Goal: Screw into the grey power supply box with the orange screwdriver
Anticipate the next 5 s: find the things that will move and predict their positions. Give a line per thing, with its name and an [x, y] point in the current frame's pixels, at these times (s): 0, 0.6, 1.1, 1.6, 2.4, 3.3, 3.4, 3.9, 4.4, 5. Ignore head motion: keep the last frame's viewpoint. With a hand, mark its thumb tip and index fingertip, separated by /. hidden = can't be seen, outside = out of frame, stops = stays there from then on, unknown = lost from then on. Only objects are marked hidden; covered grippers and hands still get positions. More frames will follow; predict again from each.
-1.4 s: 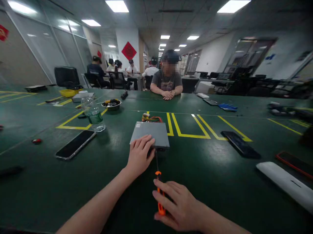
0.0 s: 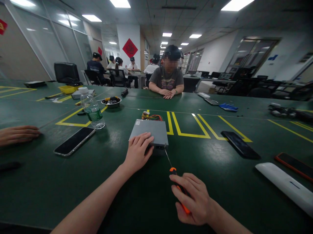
orange and black screwdriver: [176, 179] [169, 180] [171, 180] [167, 179] [164, 179] stops
right hand: [180, 200]/[172, 190] [166, 212]/[164, 191] [171, 208]/[169, 194] [168, 210]/[166, 197] [162, 212]/[155, 192] [161, 212]/[161, 192] [161, 213]/[158, 191] [161, 214]/[161, 192] [161, 212]/[164, 194] [163, 213]/[158, 191]

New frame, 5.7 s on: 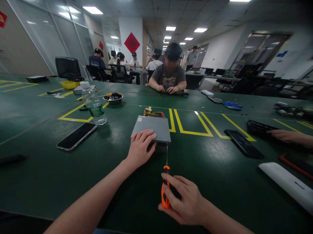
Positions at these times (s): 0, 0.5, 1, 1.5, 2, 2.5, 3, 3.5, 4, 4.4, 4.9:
orange and black screwdriver: [166, 175] [164, 177] [162, 174] [158, 175] [159, 174] [155, 174] [163, 173] [156, 173] [159, 174] stops
right hand: [164, 206]/[163, 190] [166, 206]/[164, 196] [163, 201]/[161, 191] [157, 204]/[156, 194] [160, 204]/[157, 194] [153, 206]/[150, 187] [162, 196]/[167, 174] [152, 176]/[156, 178] [155, 177]/[158, 180] [161, 170]/[155, 175] [159, 167]/[155, 173]

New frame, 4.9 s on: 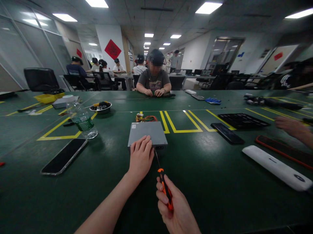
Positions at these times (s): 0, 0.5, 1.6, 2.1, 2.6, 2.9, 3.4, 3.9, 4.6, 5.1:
orange and black screwdriver: [162, 177] [160, 178] [162, 178] [181, 181] [181, 180] [181, 176] [177, 176] stops
right hand: [162, 171]/[158, 179] [161, 175]/[155, 177] [163, 173]/[159, 178] [182, 184]/[175, 178] [181, 188]/[179, 176] [181, 185]/[179, 173] [180, 189]/[176, 174] [178, 186]/[176, 174] [179, 185]/[177, 178] [178, 185]/[177, 178]

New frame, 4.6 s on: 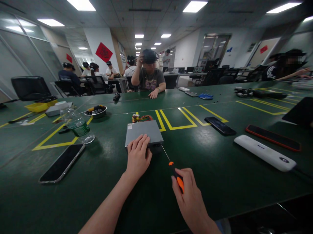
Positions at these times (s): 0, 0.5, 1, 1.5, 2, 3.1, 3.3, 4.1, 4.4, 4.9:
orange and black screwdriver: [174, 170] [174, 170] [174, 170] [174, 169] [173, 170] [172, 171] [173, 173] [162, 172] stops
left hand: [148, 148]/[151, 139] [149, 147]/[151, 139] [150, 147]/[151, 139] [150, 147]/[151, 139] [149, 147]/[152, 139] [148, 147]/[151, 140] [148, 147]/[150, 140] [148, 147]/[150, 140] [151, 152]/[154, 144] [152, 153]/[155, 153]
right hand: [175, 177]/[174, 172] [175, 178]/[174, 172] [174, 173]/[172, 172] [177, 178]/[174, 167] [171, 171]/[170, 168] [174, 169]/[173, 174] [175, 172]/[172, 181] [162, 171]/[161, 173] [159, 176]/[161, 173] [167, 206]/[154, 194]

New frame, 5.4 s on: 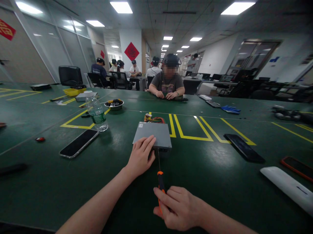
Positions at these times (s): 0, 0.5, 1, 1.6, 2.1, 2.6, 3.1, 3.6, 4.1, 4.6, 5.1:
right hand: [159, 211]/[160, 211] [156, 213]/[158, 208] [153, 214]/[151, 205] [153, 216]/[151, 202] [151, 217]/[147, 196] [149, 221]/[151, 196] [152, 223]/[151, 195] [152, 223]/[148, 194] [156, 222]/[155, 195] [157, 222]/[158, 199] [158, 219]/[159, 198]

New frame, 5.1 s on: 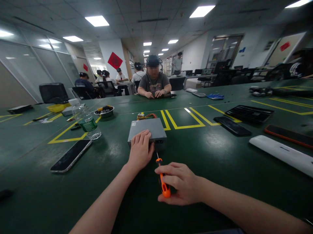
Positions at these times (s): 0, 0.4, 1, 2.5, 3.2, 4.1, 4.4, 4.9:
orange and black screwdriver: [160, 168] [163, 166] [177, 167] [171, 164] [171, 165] [174, 167] [180, 164] [180, 164]
right hand: [162, 203]/[160, 182] [161, 181]/[161, 176] [175, 179]/[176, 178] [181, 199]/[168, 178] [178, 201]/[169, 184] [180, 192]/[179, 184] [184, 174]/[180, 165] [181, 166]/[181, 166]

